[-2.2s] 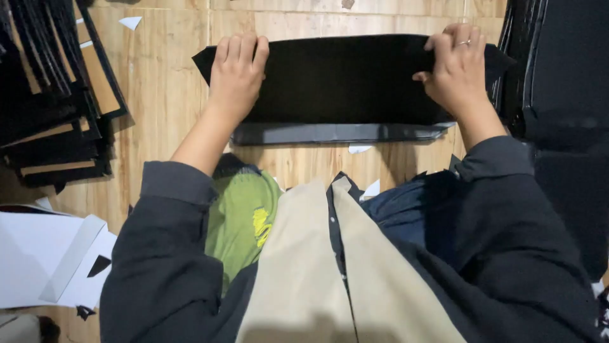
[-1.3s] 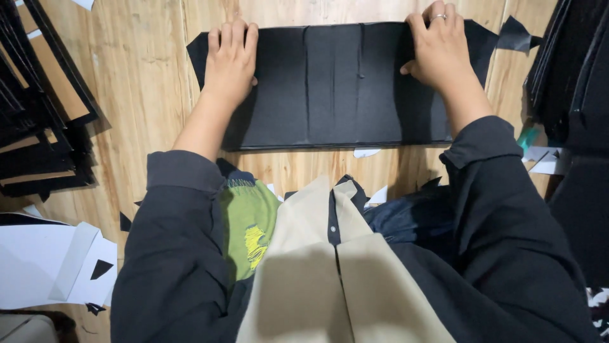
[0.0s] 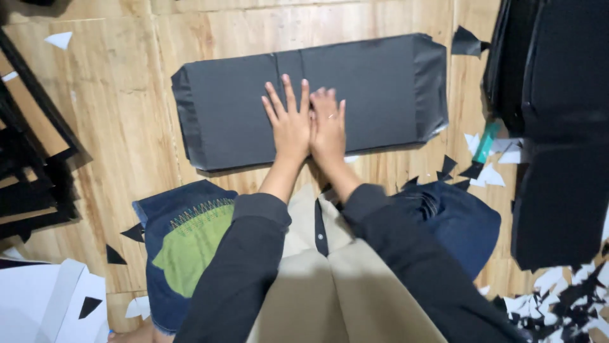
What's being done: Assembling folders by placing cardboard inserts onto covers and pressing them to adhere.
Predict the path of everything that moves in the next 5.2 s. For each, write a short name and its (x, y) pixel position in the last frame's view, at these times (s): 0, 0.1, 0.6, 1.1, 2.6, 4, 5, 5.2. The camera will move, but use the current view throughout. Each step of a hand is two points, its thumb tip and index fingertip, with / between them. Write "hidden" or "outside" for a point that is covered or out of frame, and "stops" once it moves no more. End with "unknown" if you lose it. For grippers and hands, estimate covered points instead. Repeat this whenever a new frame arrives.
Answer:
black folder cover with cardboard lining: hidden hidden outside outside (310, 138) (314, 106) (312, 126) (312, 126)
left hand: (314, 112)/(307, 82) (313, 111)/(307, 82) (311, 112)/(304, 84) outside (184, 176)/(200, 146) (231, 114)/(222, 58) (277, 3)/outside outside
right hand: (314, 116)/(312, 95) (319, 118)/(322, 97) (337, 95)/(332, 66) (332, 90)/(337, 61) (434, 135)/(418, 127) (382, 92)/(369, 39) (317, 108)/(323, 80) (319, 107)/(332, 80)

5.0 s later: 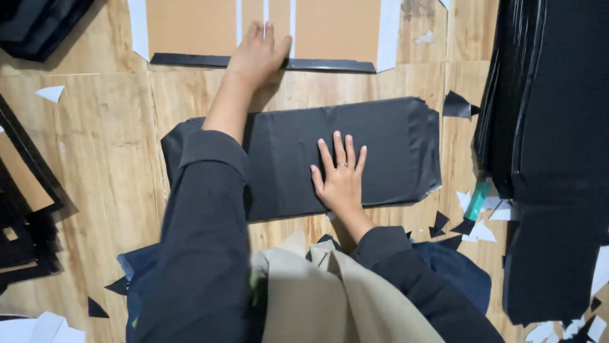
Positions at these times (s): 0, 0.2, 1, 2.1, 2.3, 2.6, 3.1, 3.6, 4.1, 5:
black folder cover with cardboard lining: (266, 27) (263, 25) (294, 230) (304, 166) stops
black folder cover with cardboard lining: hidden hidden (270, 66) (270, 66) (270, 66) (270, 66) (270, 66) (270, 66) (264, 32) (245, 83)
left hand: (276, 57)/(286, 35) (269, 56)/(283, 48) (246, 262)/(256, 246) (232, 155)/(229, 107) (241, 156)/(239, 99) (245, 164)/(244, 106) (286, 183)/(266, 141) (307, 179)/(269, 147) (286, 68)/(275, 15) (273, 97)/(279, 87)
right hand: (313, 166)/(320, 141) (315, 166)/(329, 140) (376, 258)/(357, 251) (369, 149)/(365, 107) (366, 147)/(359, 101) (363, 150)/(351, 102) (360, 146)/(344, 98) (313, 177)/(336, 148) (309, 177)/(328, 147) (305, 154)/(344, 116)

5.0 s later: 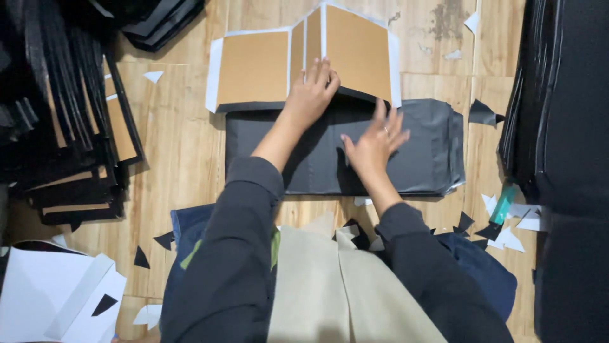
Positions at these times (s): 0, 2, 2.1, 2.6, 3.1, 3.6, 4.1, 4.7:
black folder cover with cardboard lining: (306, 63) (341, 128) (342, 137) stops
left hand: (324, 82)/(330, 74) (289, 130)/(298, 83) (290, 137)/(297, 89) (292, 141)/(297, 96) (355, 198)/(370, 164) (356, 198)/(374, 168) (372, 198)/(381, 163) (376, 193)/(381, 162)

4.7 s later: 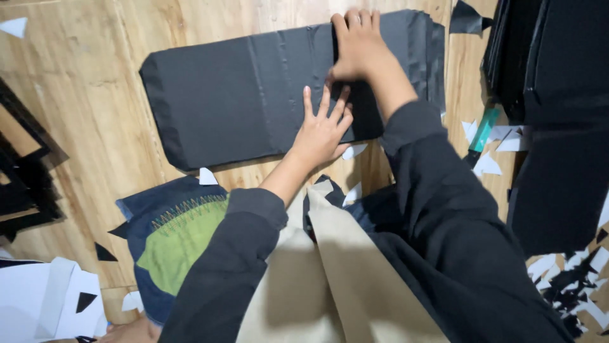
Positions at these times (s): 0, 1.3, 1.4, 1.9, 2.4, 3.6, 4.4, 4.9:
left hand: (347, 147)/(348, 110) (288, 110)/(283, 63) (287, 109)/(282, 61) (291, 104)/(284, 57) (292, 105)/(284, 56) (293, 105)/(285, 56) (287, 102)/(282, 55) (293, 108)/(288, 65)
right hand: (331, 79)/(336, 20) outside outside outside outside outside outside outside

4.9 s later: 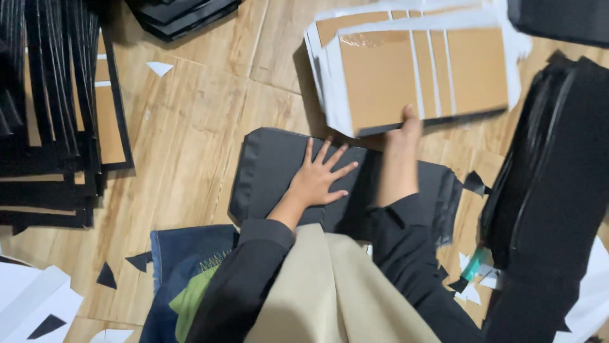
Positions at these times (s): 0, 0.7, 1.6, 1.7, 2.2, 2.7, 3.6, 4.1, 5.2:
stack of cardboard-lined covers with white flaps: (417, 69) (398, 112) stops
black folder cover with cardboard lining: hidden (337, 61) (348, 49) (348, 55) (357, 134) (349, 266) (379, 197) (379, 186) (369, 200)
left hand: (346, 193)/(357, 164) (343, 191)/(350, 160) (334, 169)/(338, 161) (333, 154)/(344, 142) (295, 126)/(314, 115) (282, 284)/(306, 271) (308, 159)/(332, 135) (315, 152)/(331, 126) (354, 217)/(350, 185)
right hand: (405, 99)/(401, 103) (291, 80)/(293, 89) (384, 102)/(374, 89) (385, 110)/(374, 98) (427, 185)/(410, 166) (416, 308)/(390, 296) unknown

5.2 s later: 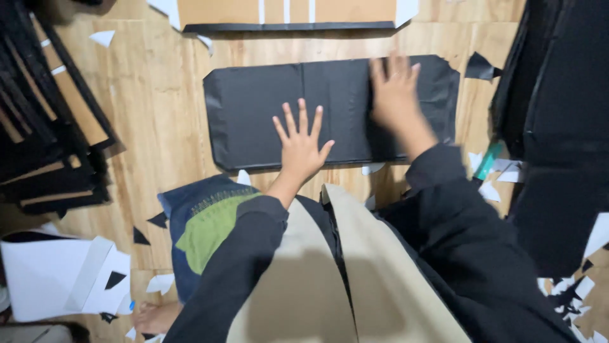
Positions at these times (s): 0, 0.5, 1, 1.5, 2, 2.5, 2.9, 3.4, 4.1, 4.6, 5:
black folder cover with cardboard lining: (285, 12) (285, 12) outside (260, 2) (216, 1) (294, 193) (329, 213) (338, 216) (348, 152) (334, 120) (331, 113)
left hand: (335, 140)/(320, 106) (338, 154)/(333, 113) (330, 143)/(323, 109) (307, 148)/(303, 98) (306, 121)/(285, 92) (251, 157)/(271, 142) (302, 197)/(314, 185) (268, 204)/(282, 192) (247, 89)/(251, 62) (263, 94)/(262, 52) (265, 106)/(264, 59)
right hand: (373, 108)/(373, 58) (360, 77)/(368, 76) (380, 9)/(386, 2) (386, 32)/(390, 25) outside (438, 166)/(457, 131) (381, 214)/(395, 180) (402, 200)/(379, 184) (406, 96)/(421, 62) (387, 90)/(392, 44) (380, 99)/(379, 51)

